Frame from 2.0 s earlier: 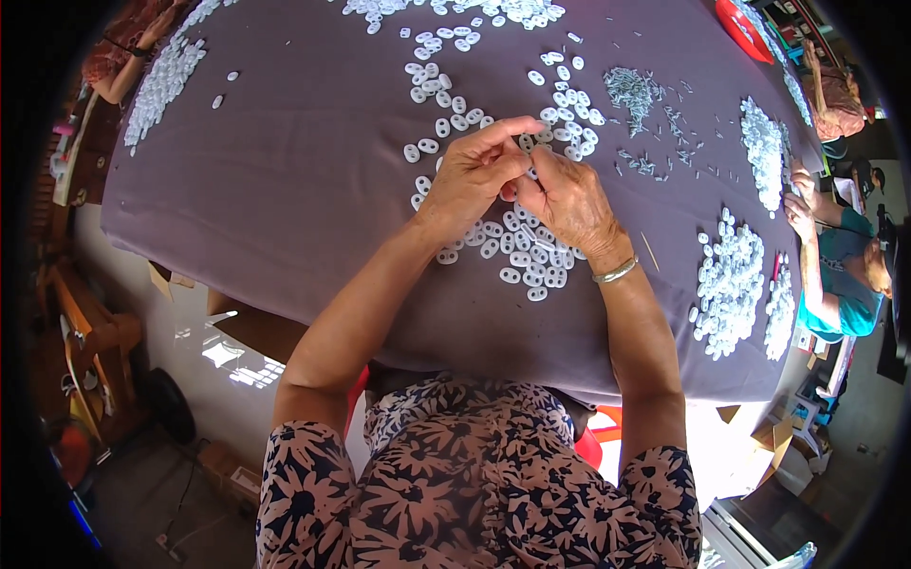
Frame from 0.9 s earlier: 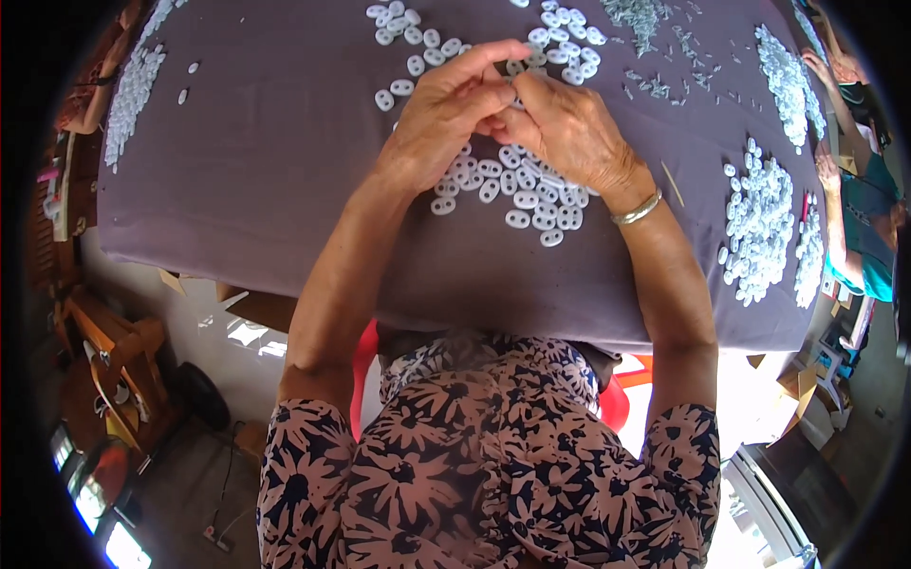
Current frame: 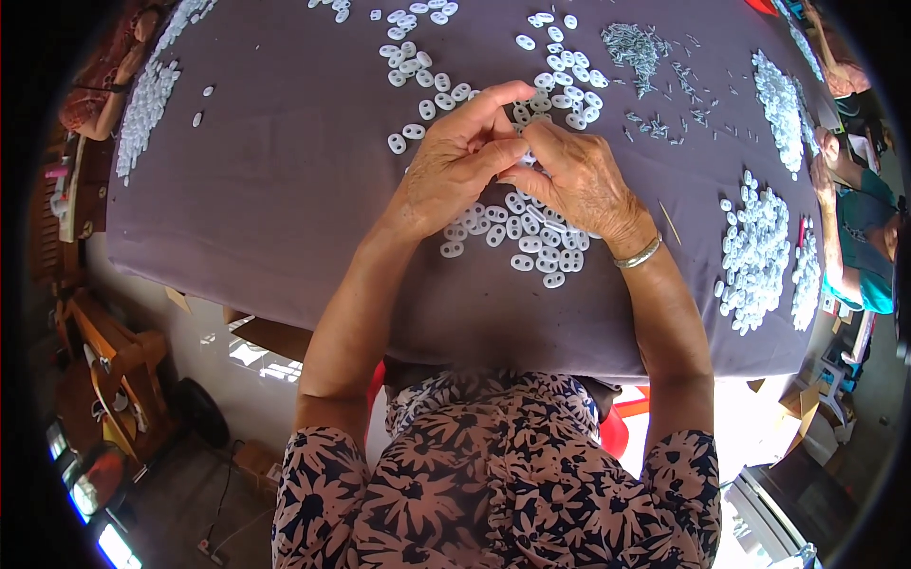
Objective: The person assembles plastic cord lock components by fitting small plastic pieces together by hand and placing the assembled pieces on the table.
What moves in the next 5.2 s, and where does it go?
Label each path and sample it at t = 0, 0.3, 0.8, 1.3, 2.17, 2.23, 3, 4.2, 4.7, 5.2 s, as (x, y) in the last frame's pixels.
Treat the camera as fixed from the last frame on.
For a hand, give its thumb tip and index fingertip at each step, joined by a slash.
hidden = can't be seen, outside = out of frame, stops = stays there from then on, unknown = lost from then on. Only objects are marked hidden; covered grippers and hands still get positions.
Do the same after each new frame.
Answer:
assembled white plastic cord lock: (528, 158) (524, 160) (524, 161) (522, 168) (526, 148) (518, 138) (296, 199) stops
left hand: (524, 144)/(534, 95) (519, 145)/(534, 103) (519, 148)/(534, 103) (519, 161)/(537, 104) (516, 140)/(510, 89) (509, 132)/(500, 83) (288, 190)/(290, 177) (429, 90)/(436, 70) (442, 88)/(446, 75) (402, 67)/(405, 48)
right hand: (500, 178)/(538, 152) (497, 184)/(535, 156) (500, 177)/(535, 160) (500, 177)/(529, 168) (497, 173)/(534, 148) (500, 174)/(533, 148) (545, 111)/(559, 135) (538, 110)/(558, 136) (539, 108)/(560, 136) (535, 111)/(553, 131)

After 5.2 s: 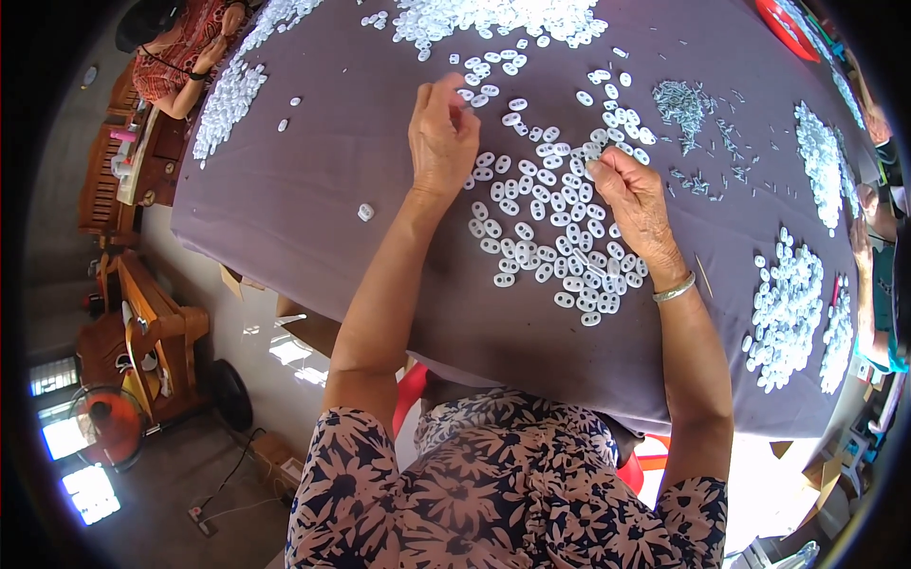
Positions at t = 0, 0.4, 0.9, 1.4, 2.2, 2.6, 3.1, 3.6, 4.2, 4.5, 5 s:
small white plastic cord lock plunger: hidden hidden (503, 99) (577, 168) (586, 163) (587, 172) (581, 172) (569, 174) (578, 180) (587, 181) (586, 183)
left hand: (477, 112)/(480, 95) (521, 126)/(518, 116) (496, 98)/(504, 90) (573, 158)/(579, 156) (581, 166)/(586, 160) (580, 166)/(583, 140) (577, 179)/(578, 141) (566, 178)/(566, 146) (569, 174)/(571, 141) (574, 175)/(575, 140) (578, 179)/(580, 147)
right hand: (589, 164)/(605, 184) (594, 165)/(608, 186) (592, 157)/(600, 174) (599, 160)/(590, 171) (593, 169)/(589, 173) (589, 176)/(583, 170) (588, 174)/(586, 173) (577, 178)/(577, 179) (600, 176)/(600, 174) (692, 186)/(696, 186) (681, 182)/(686, 185)

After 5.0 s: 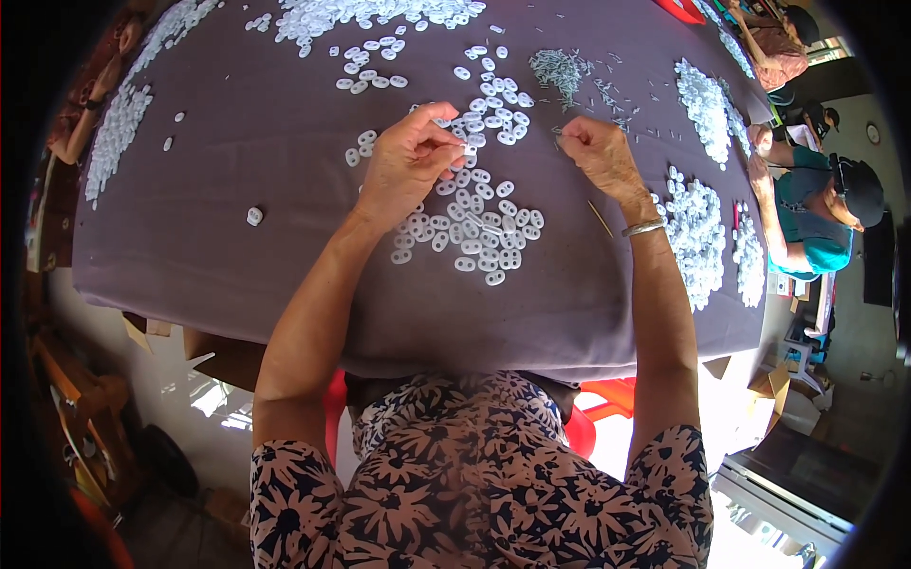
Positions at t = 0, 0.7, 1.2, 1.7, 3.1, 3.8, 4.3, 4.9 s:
small metal spring: hidden (571, 158) (537, 164) (477, 143) (469, 144) hidden hidden hidden
white oval two-hole cord lock shell: hidden hidden hidden hidden hidden (503, 193) (512, 175) (482, 134)
right hand: (562, 139)/(567, 141) (571, 157)/(576, 160) (540, 164)/(547, 165) (482, 135)/(476, 137) (476, 137)/(478, 138) (513, 189)/(507, 177) (514, 176)/(518, 168) (489, 130)/(485, 129)

